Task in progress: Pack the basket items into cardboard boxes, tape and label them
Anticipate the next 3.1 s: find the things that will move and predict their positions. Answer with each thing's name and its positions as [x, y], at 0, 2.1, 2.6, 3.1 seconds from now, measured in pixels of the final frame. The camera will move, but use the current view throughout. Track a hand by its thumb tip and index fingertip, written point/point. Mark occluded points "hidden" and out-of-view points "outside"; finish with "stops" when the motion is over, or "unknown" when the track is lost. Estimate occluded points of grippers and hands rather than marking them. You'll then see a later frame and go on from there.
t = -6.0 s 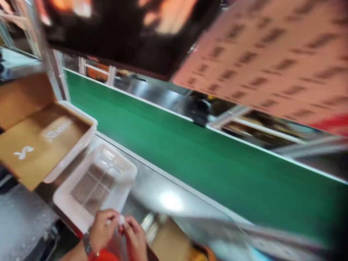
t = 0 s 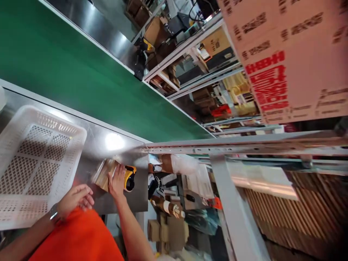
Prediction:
small cardboard box: [108, 175] [119, 96] stops
white perforated plastic basket: [35, 165] hidden [39, 156] [100, 161]
right hand: [109, 173]/[118, 164] [100, 169]/[96, 161] [100, 213]/[94, 205] [100, 203]/[90, 185]

